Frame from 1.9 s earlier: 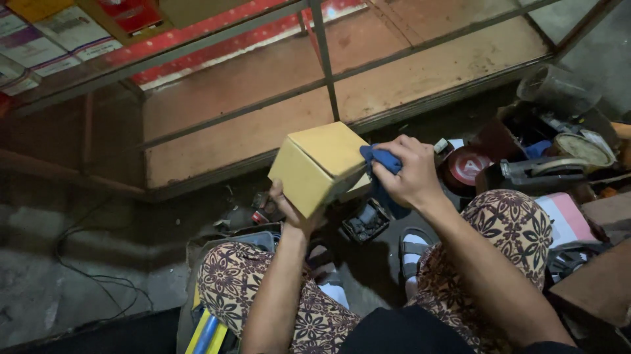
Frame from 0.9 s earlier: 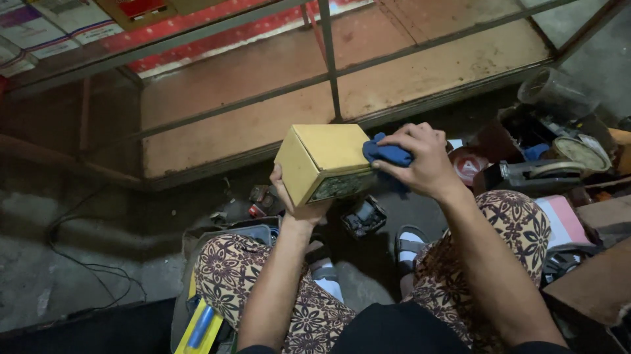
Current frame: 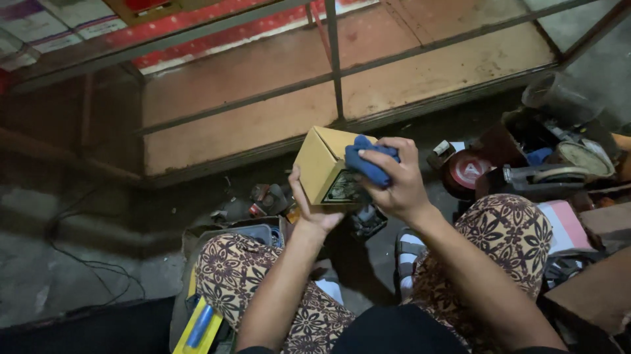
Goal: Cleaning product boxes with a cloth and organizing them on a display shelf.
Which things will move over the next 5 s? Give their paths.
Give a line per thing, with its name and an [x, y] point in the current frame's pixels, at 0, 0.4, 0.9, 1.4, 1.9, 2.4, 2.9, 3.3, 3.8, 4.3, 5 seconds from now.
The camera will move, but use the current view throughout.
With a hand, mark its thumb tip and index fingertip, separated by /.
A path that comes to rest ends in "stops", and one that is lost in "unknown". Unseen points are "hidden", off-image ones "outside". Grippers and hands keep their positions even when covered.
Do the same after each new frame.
tan cardboard box with a green and black label: [333, 166] [334, 162] [326, 160] [337, 156] [324, 154] [343, 161] [322, 152] [371, 162] [376, 179] [361, 182] [331, 179]
blue cloth: [369, 162] [363, 160] [364, 159] [404, 140] [353, 181] [405, 154] [386, 178] [409, 138] [410, 147] [394, 148] [355, 205]
left hand: [293, 163]/[329, 151] [292, 164]/[332, 152] [281, 174]/[317, 149] [286, 168]/[326, 148] [270, 177]/[300, 148] [294, 176]/[326, 151] [285, 183]/[301, 153] [322, 204]/[317, 143] [301, 183]/[317, 143] [307, 168]/[341, 158] [291, 174]/[310, 163]
right hand: [354, 173]/[360, 150] [350, 170]/[352, 153] [355, 166]/[351, 152] [401, 127]/[420, 109] [347, 194]/[342, 182] [413, 131]/[422, 125] [391, 167]/[402, 149] [427, 157]/[419, 139] [424, 146]/[401, 147] [401, 156]/[396, 144] [345, 221]/[342, 214]

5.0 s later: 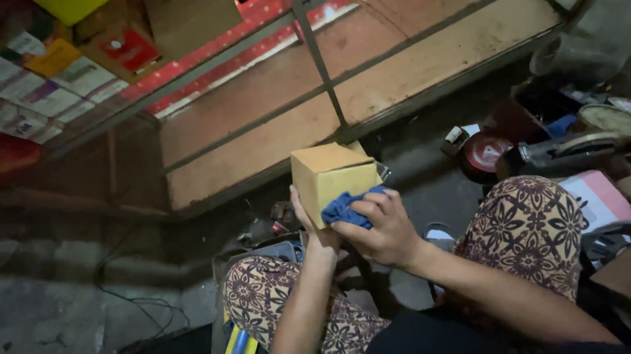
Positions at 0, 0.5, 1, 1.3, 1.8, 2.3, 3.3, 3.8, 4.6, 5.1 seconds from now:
tan cardboard box with a green and black label: [333, 183] [340, 173] [340, 175] [338, 175] [334, 177] [337, 185] [335, 175] [343, 169] [356, 163] [345, 186]
blue cloth: [350, 208] [351, 184] [342, 206] [365, 162] [375, 154] [371, 171] [360, 204] [370, 164] [401, 127] [397, 149]
left hand: [292, 185]/[311, 171] [306, 172]/[313, 168] [302, 169]/[312, 169] [304, 168]/[313, 165] [295, 177]/[312, 167] [300, 176]/[320, 166] [294, 176]/[314, 165] [300, 170]/[317, 163] [273, 196]/[288, 167] [285, 201]/[302, 177]
right hand: [343, 226]/[338, 220] [343, 198]/[339, 187] [338, 215]/[335, 205] [351, 177]/[351, 163] [363, 166]/[363, 150] [357, 193]/[363, 163] [354, 217]/[349, 204] [360, 183]/[359, 162] [402, 149]/[404, 113] [379, 148]/[382, 129]

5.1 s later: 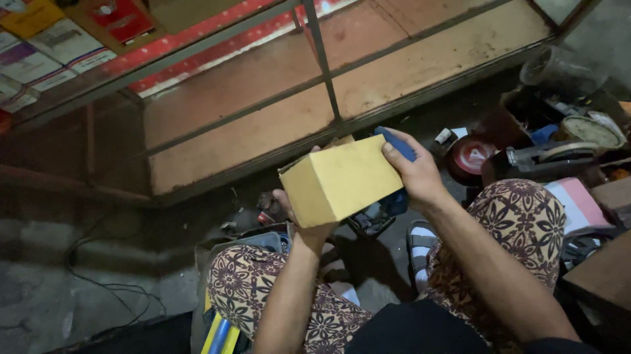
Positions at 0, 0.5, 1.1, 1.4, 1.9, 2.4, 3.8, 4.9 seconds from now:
tan cardboard box with a green and black label: [341, 181] [339, 187] [348, 182] [343, 185] [342, 195] stops
blue cloth: [396, 148] [383, 155] [354, 185] [388, 156] [371, 179] [350, 207] [382, 175] [382, 185]
left hand: [279, 192]/[297, 169] [300, 195]/[313, 174] [305, 187]/[329, 160] [306, 184]/[331, 160] [293, 174]/[328, 153] [294, 176]/[324, 155] [298, 180]/[317, 161] [301, 177]/[319, 165]
right hand: [379, 145]/[383, 127] [372, 164]/[373, 147] [350, 187]/[344, 176] [376, 164]/[373, 151] [360, 186]/[358, 172] [339, 218]/[332, 208] [370, 182]/[368, 172] [368, 194]/[366, 185]

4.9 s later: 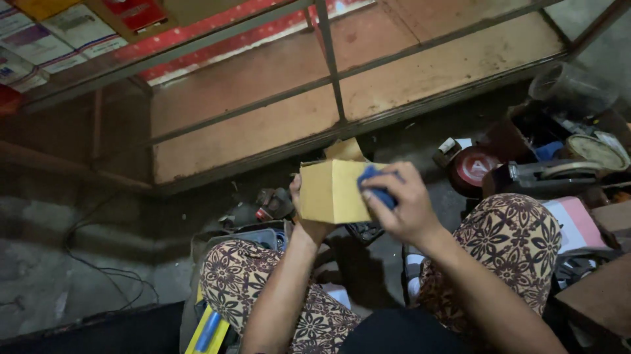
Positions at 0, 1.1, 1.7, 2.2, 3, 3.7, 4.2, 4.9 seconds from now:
tan cardboard box with a green and black label: [340, 192] [348, 193] [325, 180] [339, 195] [322, 173] [353, 178] [343, 166] [331, 160]
blue cloth: [379, 187] [363, 195] [367, 216] [399, 157] [346, 165] [401, 164] [401, 151] [359, 135]
left hand: [298, 175]/[317, 165] [302, 184]/[324, 172] [284, 181]/[301, 164] [285, 189]/[303, 168] [276, 180]/[292, 153] [345, 237]/[303, 146] [351, 207]/[304, 151] [352, 193]/[306, 150]
right hand: [365, 195]/[363, 186] [349, 205]/[351, 191] [350, 237]/[350, 230] [391, 160]/[393, 146] [338, 177]/[337, 152] [370, 213]/[368, 129] [409, 131]/[413, 92] [350, 140]/[344, 115]

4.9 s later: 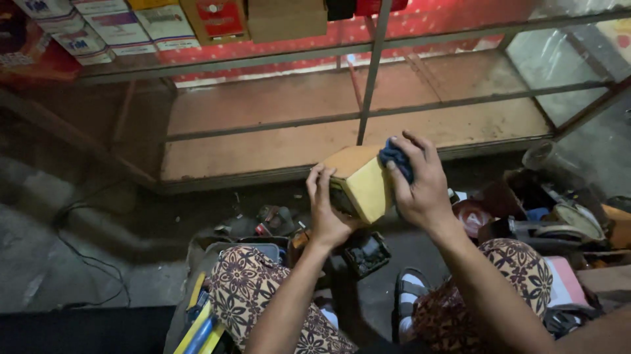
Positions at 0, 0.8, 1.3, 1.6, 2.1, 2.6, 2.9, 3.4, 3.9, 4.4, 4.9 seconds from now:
tan cardboard box with a green and black label: [358, 182] [354, 179] [354, 180] [360, 185] [384, 198] [380, 192] [370, 189] [368, 191] [369, 191] [375, 191] [393, 201]
blue cloth: [396, 161] [371, 175] [394, 167] [412, 171] [424, 147] [445, 172] [409, 169] [403, 171] [411, 164] [425, 163] [444, 172]
left hand: [370, 217]/[337, 169] [357, 203]/[340, 168] [361, 208]/[346, 169] [367, 208]/[348, 164] [363, 221]/[335, 167] [365, 224]/[331, 171] [360, 216]/[332, 171] [358, 219]/[339, 172] [359, 218]/[338, 171] [362, 223]/[343, 171] [358, 242]/[369, 187]
right hand: [386, 165]/[387, 142] [351, 201]/[334, 192] [353, 205]/[384, 149] [379, 194]/[405, 149] [428, 195]/[423, 148] [447, 158]/[449, 142] [387, 187]/[385, 175] [385, 186]/[411, 141] [387, 178]/[390, 152] [408, 168]/[418, 147] [434, 168]/[440, 152]

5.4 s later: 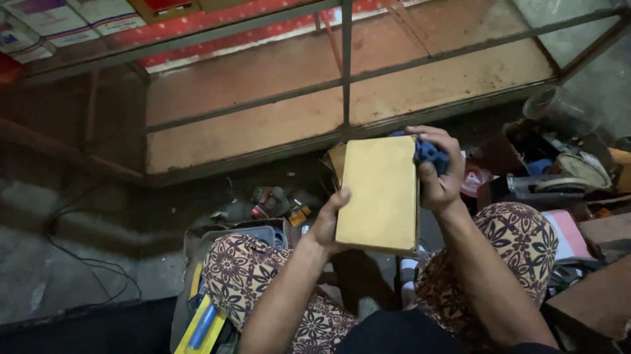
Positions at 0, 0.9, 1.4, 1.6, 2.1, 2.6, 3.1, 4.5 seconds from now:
tan cardboard box with a green and black label: [378, 194] [369, 188] [347, 166] [363, 161] [344, 172] [353, 193] [358, 195] [354, 180]
blue cloth: [430, 155] [416, 151] [371, 229] [384, 223] [373, 190] [388, 164] [403, 147] [374, 198]
left hand: [341, 189]/[364, 186] [357, 198]/[321, 149] [312, 181]/[326, 165] [331, 175]/[321, 148] [326, 180]/[337, 171] [333, 198]/[343, 188] [332, 198]/[344, 187] [326, 187]/[346, 178]
right hand: [420, 171]/[420, 136] [362, 163]/[346, 146] [385, 155]/[372, 147] [396, 158]/[386, 149] [369, 201]/[369, 175] [382, 172]/[379, 143] [390, 154]/[393, 126] [360, 201]/[357, 193]

